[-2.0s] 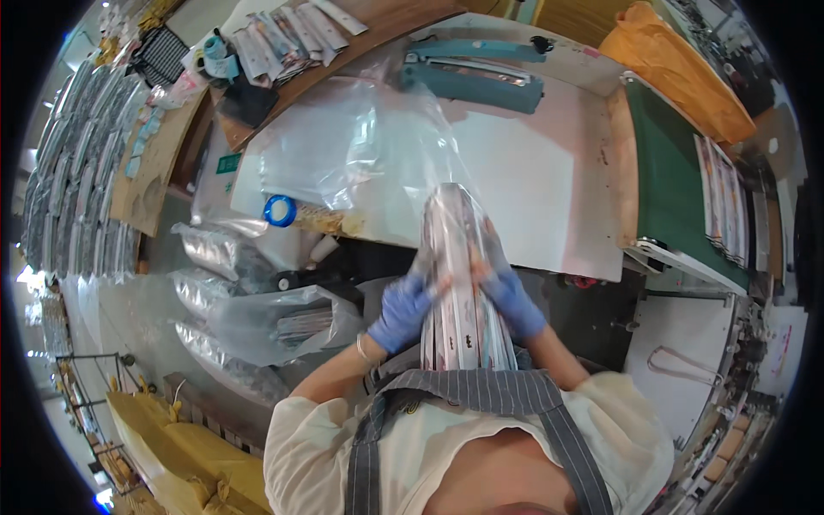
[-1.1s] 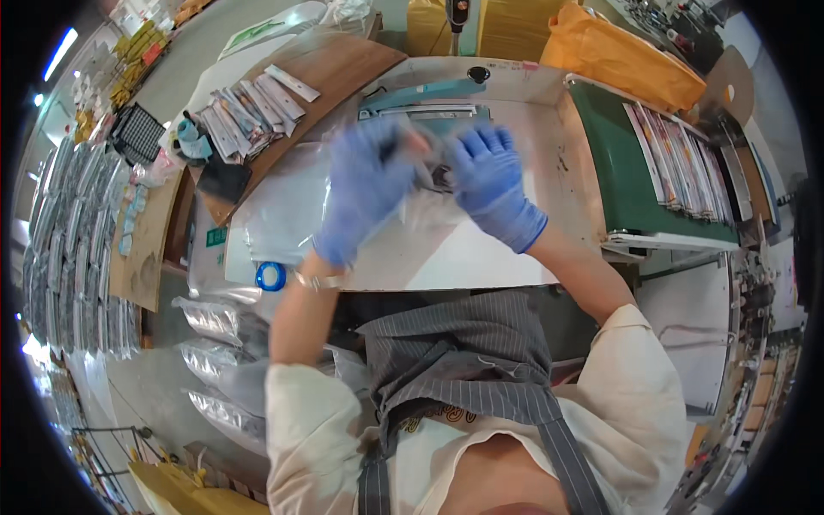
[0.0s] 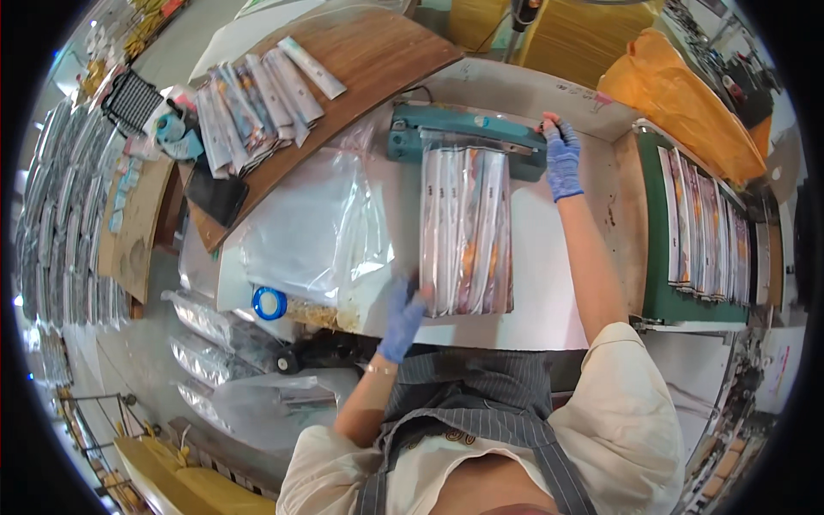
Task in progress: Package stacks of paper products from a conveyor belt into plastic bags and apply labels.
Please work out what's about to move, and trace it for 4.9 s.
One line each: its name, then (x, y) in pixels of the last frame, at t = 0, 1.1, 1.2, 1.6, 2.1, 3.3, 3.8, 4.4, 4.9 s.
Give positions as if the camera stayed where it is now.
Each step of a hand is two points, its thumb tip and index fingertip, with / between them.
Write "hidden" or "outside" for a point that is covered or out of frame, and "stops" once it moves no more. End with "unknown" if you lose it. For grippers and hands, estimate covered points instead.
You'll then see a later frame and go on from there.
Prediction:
bundle of long paper packets: (704, 232) (704, 232) (704, 232) (704, 232) (671, 227) (550, 220) (608, 241) (515, 381) (457, 389)
clear plastic bag: (315, 225) (328, 237) (311, 234) (348, 214) (374, 242) (374, 242) (374, 242) (374, 242) (346, 258)
teal heat sealer: (466, 135) (483, 137) stops
left hand: (432, 285)/(422, 267) (313, 236)/(309, 223) (362, 248)/(357, 220) (375, 288)/(379, 243) (556, 246)/(551, 207) (580, 200)/(550, 179) (591, 312)/(606, 172) (500, 348)/(499, 334) (400, 347)/(408, 330)
right hand: (548, 121)/(544, 114) (400, 254)/(402, 249) (410, 276)/(410, 272) (428, 211)/(461, 168) (719, 251)/(730, 243) (588, 194)/(583, 191) (641, 292)/(645, 206) (527, 313)/(503, 304) (421, 320)/(411, 320)

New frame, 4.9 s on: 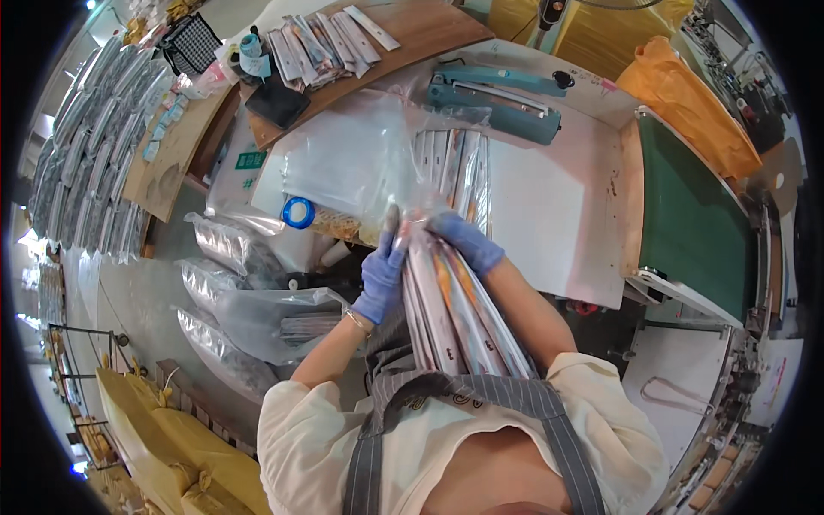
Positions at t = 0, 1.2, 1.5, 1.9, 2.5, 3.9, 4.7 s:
bundle of long paper packets: (453, 187) (453, 187) (453, 187) (453, 187) (462, 236) hidden hidden
clear plastic bag: (453, 183) (453, 183) (453, 183) (453, 183) (461, 235) hidden hidden
bundle of long paper packets: (453, 309) (560, 183) (536, 210) (464, 175) (469, 224) (334, 326) (334, 326)
clear plastic bag: (373, 161) (555, 169) (537, 201) (464, 171) (469, 217) (334, 326) (334, 326)
large translucent plastic sack: (281, 324) (281, 324) (281, 324) (281, 324) (281, 324) (290, 336) (315, 309)
left hand: (406, 253)/(416, 225) (581, 199)/(571, 156) (546, 162)/(541, 160) (451, 152)/(426, 129) (434, 264)/(429, 228) (233, 349)/(227, 321) (247, 87)/(243, 81)
right hand: (428, 224)/(419, 227) (588, 139)/(595, 138) (551, 68)/(555, 70) (549, 97)/(548, 93) (479, 260)/(503, 229) (376, 351)/(379, 343) (280, 62)/(275, 54)

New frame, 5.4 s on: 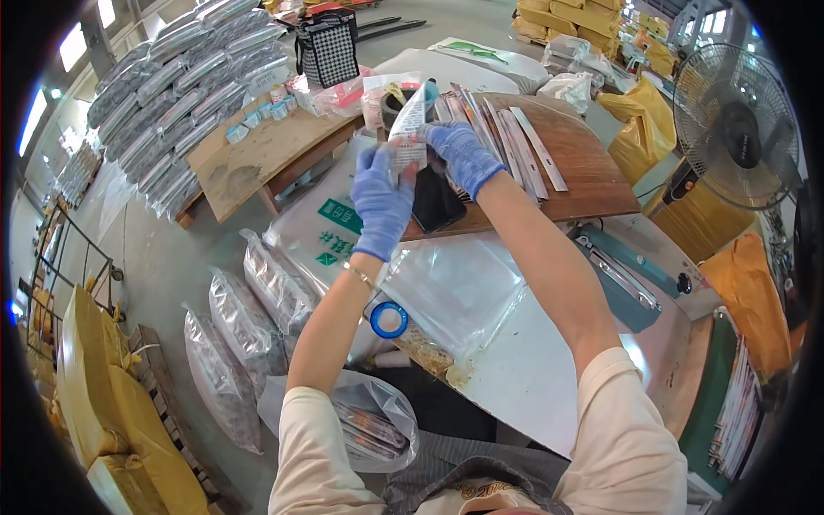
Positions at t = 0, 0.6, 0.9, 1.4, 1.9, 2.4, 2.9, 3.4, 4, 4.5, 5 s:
bundle of long paper packets: (736, 409) (736, 409) (736, 409) (736, 409) (736, 409) (686, 400) (690, 394) (633, 373) (635, 371) (559, 460) (661, 425)
roll of labels on blue backing: (420, 106) (420, 109) (422, 122) stops
white printed label: (407, 139) (408, 143) (292, 185) (367, 234) hidden hidden hidden hidden hidden hidden hidden
left hand: (413, 166)/(399, 144) (402, 173)/(396, 168) (283, 183)/(278, 177) (366, 227)/(369, 213) (338, 197)/(321, 181) (648, 383)/(648, 357) (673, 378)/(663, 348) (651, 373)/(648, 329) (675, 344)/(657, 319) (564, 454)/(587, 421) (635, 472)/(683, 376)
right hand: (417, 127)/(419, 134) (419, 141)/(422, 152) (470, 179)/(483, 162) (624, 367)/(631, 353) (668, 424)/(682, 418) unknown

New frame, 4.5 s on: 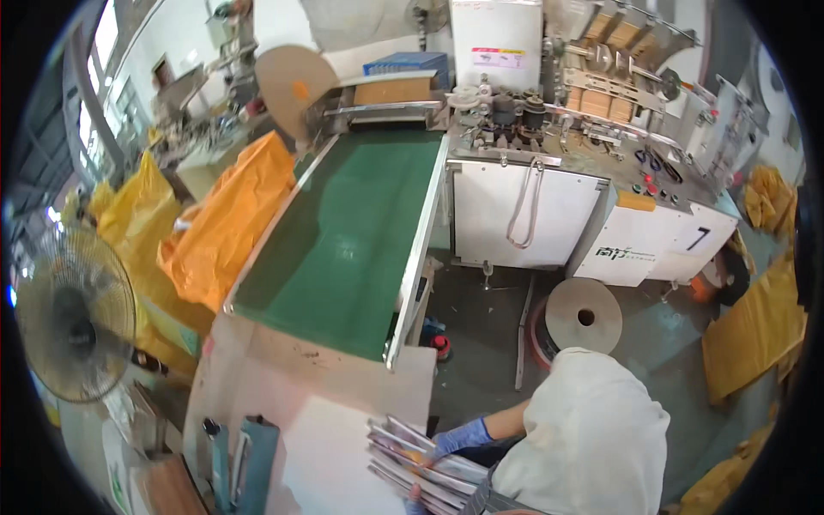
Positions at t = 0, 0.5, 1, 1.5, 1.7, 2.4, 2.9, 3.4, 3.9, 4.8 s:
bundle of long paper packets: (425, 466) (332, 472) (432, 505) (438, 509) (443, 514) (454, 510) (435, 486) (436, 485) outside (322, 481)
clear plastic bag: hidden outside outside outside outside outside (368, 493) (415, 488) outside (315, 481)
left hand: (417, 466)/(376, 459) (386, 499)/(274, 472) outside/(389, 509) outside outside outside outside/(425, 501) outside outside (279, 488)/(283, 484)
right hand: (419, 464)/(411, 457) (372, 501)/(290, 448) outside outside outside outside (418, 502)/(379, 480) (464, 462)/(448, 464) outside (221, 405)/(217, 400)

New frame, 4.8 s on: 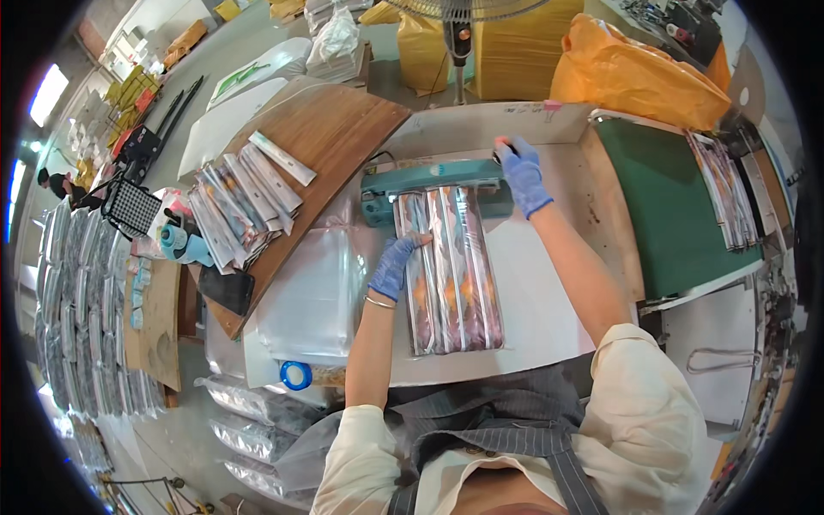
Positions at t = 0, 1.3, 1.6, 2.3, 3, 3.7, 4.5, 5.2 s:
bundle of long paper packets: (448, 270) (576, 304) stops
clear plastic bag: (447, 264) (574, 296) stops
bundle of long paper packets: (724, 191) (724, 191) (724, 191) (724, 191) (724, 191) (724, 191) (723, 191) (673, 224)
clear plastic bag: (309, 290) (313, 301) (320, 298) (399, 317) stops
teal heat sealer: (435, 184) (569, 177) stops
left hand: (430, 236)/(432, 235) (339, 323)/(339, 321) (335, 326)/(320, 307) (527, 260)/(522, 236) (587, 212)/(572, 191) (614, 197)/(597, 180) (636, 205)/(626, 195) (648, 202)/(616, 193)
right hand: (498, 141)/(497, 135) (376, 321)/(381, 316) (389, 337)/(384, 315) (735, 219)/(743, 220) (747, 240)/(751, 246) (752, 230)/(756, 238) (723, 189)/(723, 185) (640, 194)/(631, 198)

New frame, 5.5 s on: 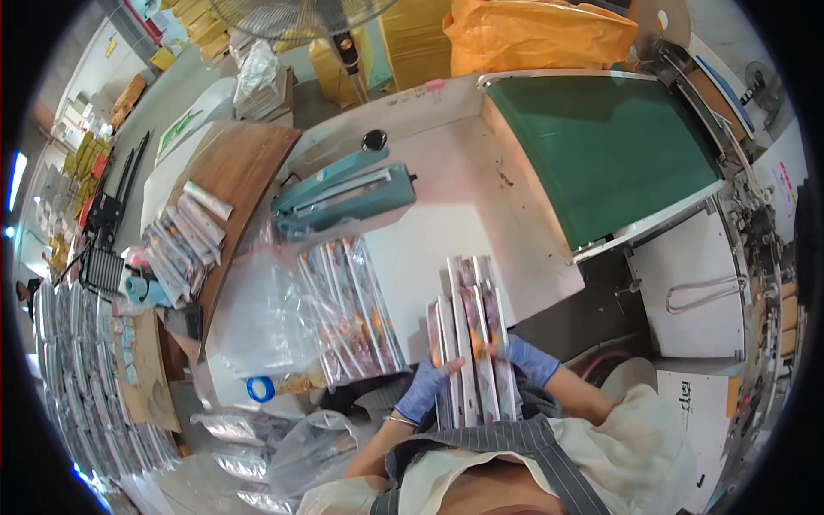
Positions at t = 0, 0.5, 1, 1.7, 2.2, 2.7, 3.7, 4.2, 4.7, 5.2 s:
bundle of long paper packets: (350, 309) (350, 309) (350, 309) (350, 309) (350, 309) (350, 309) (350, 309) (353, 343) (259, 438) (345, 466)
clear plastic bag: (348, 303) (348, 303) (348, 303) (348, 303) (348, 303) (348, 303) (348, 303) (353, 343) (260, 437) (345, 466)
bundle of long paper packets: (472, 348) (428, 294) (440, 386) (409, 406) (389, 321) (378, 282) (368, 283) (350, 323) (240, 421) (340, 458)
clear plastic bag: (277, 309) (277, 309) (277, 309) (339, 322) (403, 295) (387, 252) (366, 277) (350, 316) (247, 391) (346, 451)
large translucent plastic sack: (313, 453) (313, 453) (313, 453) (313, 453) (313, 453) (313, 453) hidden hidden (362, 459) (360, 449)
left hand: (467, 352)/(452, 320) (438, 350)/(378, 236) (404, 344)/(426, 341) (375, 396)/(374, 380) (325, 297)/(322, 279) (412, 280)/(386, 244) (331, 248)/(343, 235) (349, 359)/(356, 349) (286, 457)/(276, 451) (322, 485)/(301, 464)
right hand: (481, 338)/(474, 318) (446, 346)/(458, 228) (402, 319)/(385, 310) (390, 361)/(383, 350) (479, 304)/(476, 296) (365, 214)/(372, 210) (379, 157)/(375, 150) (385, 360)/(388, 336) (318, 455)/(292, 438) (374, 456)/(339, 431)

